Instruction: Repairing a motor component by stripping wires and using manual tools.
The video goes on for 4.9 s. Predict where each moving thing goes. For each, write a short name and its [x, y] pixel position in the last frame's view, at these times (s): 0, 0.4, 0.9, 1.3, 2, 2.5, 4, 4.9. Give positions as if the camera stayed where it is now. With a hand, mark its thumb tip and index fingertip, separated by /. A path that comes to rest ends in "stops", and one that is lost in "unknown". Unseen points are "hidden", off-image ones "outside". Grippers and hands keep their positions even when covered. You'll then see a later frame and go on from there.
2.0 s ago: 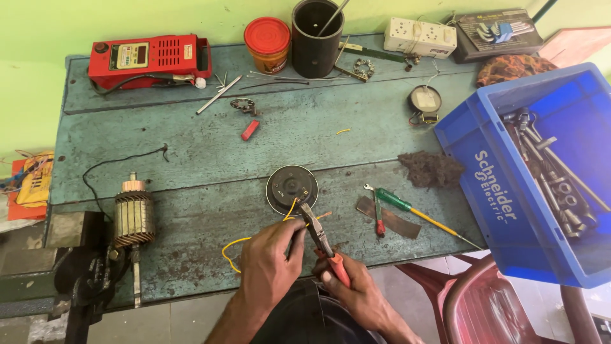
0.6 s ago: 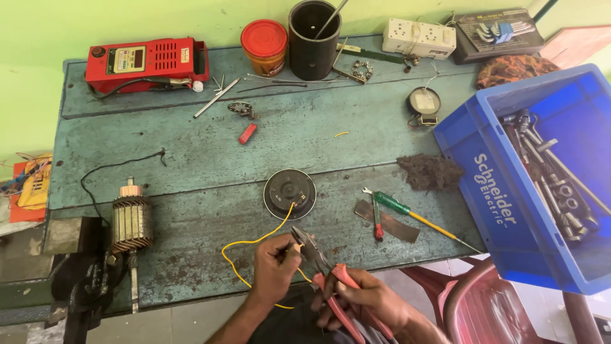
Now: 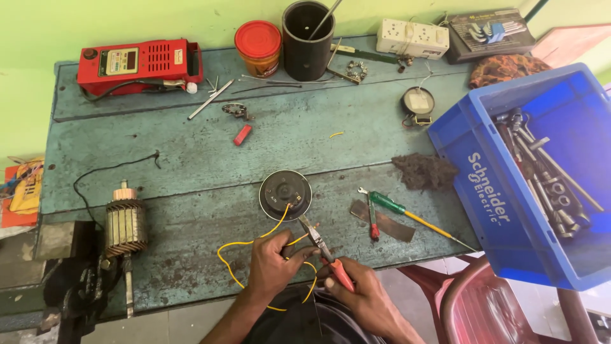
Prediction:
red-handled pliers: [329, 258] [330, 253] [349, 255] [357, 274] [355, 277] [352, 275] [427, 214] [427, 214]
yellow wire: [229, 270] [233, 276] [233, 247] [234, 258] [235, 277] [240, 269] [214, 267] [224, 293]
left hand: [314, 249]/[284, 254] [316, 241]/[285, 248] [314, 237]/[315, 230] [289, 236]/[291, 234] [347, 274]/[338, 260] [339, 270]/[314, 270] [287, 273]/[296, 257] [362, 290]/[366, 258]
right hand: [328, 283]/[329, 275] [325, 278]/[324, 266] [351, 276]/[355, 250] [368, 290]/[359, 292] [354, 303]/[345, 294] [348, 303]/[343, 290] [351, 270]/[344, 260] [405, 281]/[392, 270]

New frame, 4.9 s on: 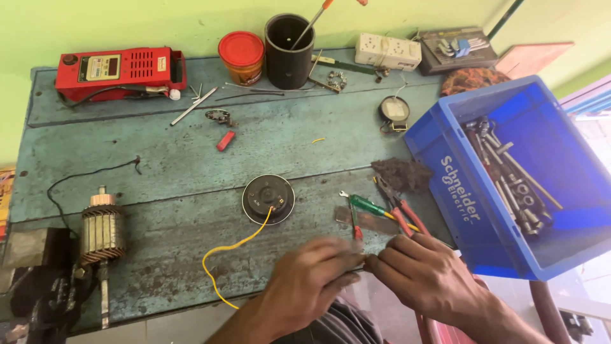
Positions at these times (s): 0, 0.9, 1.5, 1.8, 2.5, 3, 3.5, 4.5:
yellow wire: [214, 285] [286, 279] [254, 287] [260, 287] [246, 285] [243, 287] [239, 287] [238, 280]
left hand: [347, 280]/[350, 250] [405, 296]/[409, 290] [378, 292]/[394, 279] [373, 292]/[378, 281] [352, 273]/[353, 271] [340, 271]/[344, 263] [328, 266]/[331, 258] [319, 263]/[320, 255]
right hand: [385, 271]/[374, 260] [425, 299]/[430, 277] [405, 291]/[411, 286] [399, 286]/[403, 286] [361, 277]/[371, 279] [356, 269]/[362, 263] [345, 272]/[356, 253] [336, 260]/[342, 259]

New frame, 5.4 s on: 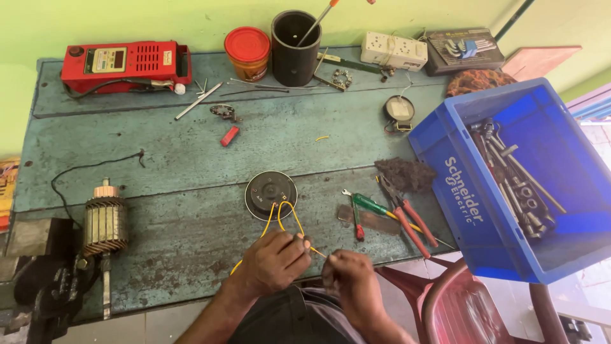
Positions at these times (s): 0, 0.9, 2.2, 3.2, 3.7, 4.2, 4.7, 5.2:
left hand: [306, 252]/[306, 251] [306, 255]/[306, 249] [300, 262]/[313, 248] [300, 256]/[313, 238] [308, 265]/[315, 251] [302, 263]/[311, 246] [298, 256]/[308, 239] [308, 251]/[312, 239]
right hand: [328, 266]/[332, 266] [327, 259]/[330, 262] [335, 267]/[338, 254] [336, 259]/[349, 242] [344, 266]/[339, 274] [332, 268]/[336, 263] [333, 263]/[346, 242] [337, 262]/[339, 265]

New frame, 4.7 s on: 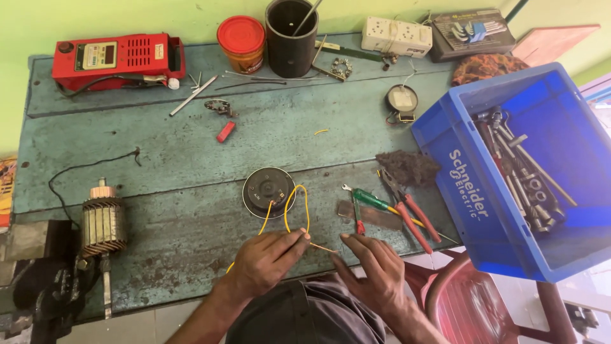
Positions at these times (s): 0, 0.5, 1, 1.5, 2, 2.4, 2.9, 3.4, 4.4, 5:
red-handled pliers: [405, 204] [405, 204] [405, 204] [405, 204] [405, 204] [405, 204] [415, 200] outside outside outside
yellow wire: [231, 268] [232, 266] [231, 276] [242, 284] [270, 282] [279, 286] [273, 298] [276, 316] [280, 328] [278, 328]
left hand: [296, 254]/[305, 236] [306, 249]/[310, 237] [307, 245]/[314, 228] [306, 251]/[313, 233] [340, 271]/[342, 254] [345, 276]/[345, 267] [300, 304]/[303, 291] [309, 334]/[309, 327] [321, 343]/[320, 336] [323, 339]/[322, 330]
right hand: [331, 261]/[344, 239] [336, 259]/[339, 261] [344, 242]/[351, 230] [370, 246]/[368, 254] [368, 266]/[372, 259] [371, 283]/[384, 272] [410, 231]/[430, 205] outside outside outside

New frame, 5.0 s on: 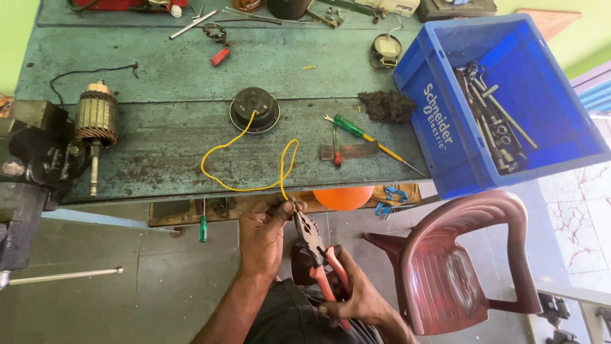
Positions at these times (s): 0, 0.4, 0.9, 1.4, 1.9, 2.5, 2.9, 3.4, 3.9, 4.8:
red-handled pliers: [321, 261] [320, 258] [318, 261] [313, 258] [309, 254] [312, 232] [327, 198] [320, 201] [303, 187] [290, 181]
yellow wire: [250, 189] [252, 189] [250, 192] [246, 192] [239, 190] [235, 182] [243, 172] [241, 163] [218, 153] [207, 151]
left hand: [289, 205]/[289, 199] [288, 206]/[290, 201] [283, 204]/[286, 197] [274, 201]/[278, 195] [272, 193]/[276, 188] [277, 173]/[280, 167] [288, 142]/[290, 138] [287, 129]/[290, 127] [266, 115]/[270, 112] [253, 109]/[258, 106]
right hand: [323, 310]/[321, 257] [325, 308]/[321, 257] [320, 307]/[318, 262] [318, 293]/[309, 256] [321, 280]/[311, 244] [333, 258]/[313, 232] [349, 236]/[324, 211] [334, 241]/[330, 200] [317, 233]/[308, 192] [297, 211]/[289, 192]

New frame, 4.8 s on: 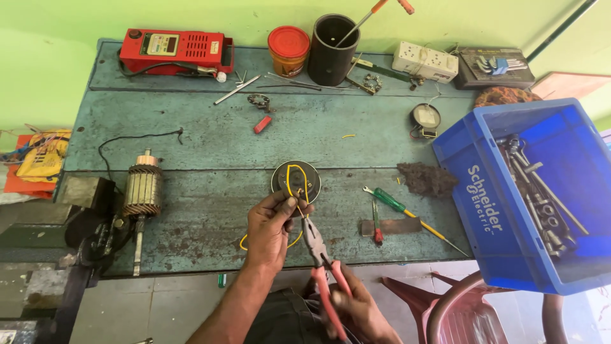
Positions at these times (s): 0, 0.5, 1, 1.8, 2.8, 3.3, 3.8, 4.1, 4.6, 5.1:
red-handled pliers: [325, 267] [320, 264] [318, 264] [320, 270] [317, 253] [315, 260] [309, 263] [295, 261] [365, 221] [406, 170]
yellow wire: [244, 247] [283, 251] [285, 253] [283, 249] [277, 247] [280, 247] [273, 249] [263, 248] [267, 241] [277, 161]
left hand: [293, 201]/[297, 196] [290, 199]/[294, 195] [289, 200]/[292, 195] [285, 198]/[287, 193] [276, 191]/[277, 188] [281, 191]/[284, 189] [275, 191]/[279, 187] [267, 186]/[271, 183] [256, 187]/[257, 184] [293, 209]/[286, 206]
right hand: [335, 307]/[321, 271] [331, 301]/[321, 268] [337, 296]/[315, 270] [340, 291]/[320, 285] [318, 280]/[321, 261] [326, 294]/[311, 268] [322, 303]/[305, 272] [306, 286]/[300, 262] [360, 248]/[374, 226] [353, 217]/[361, 203]

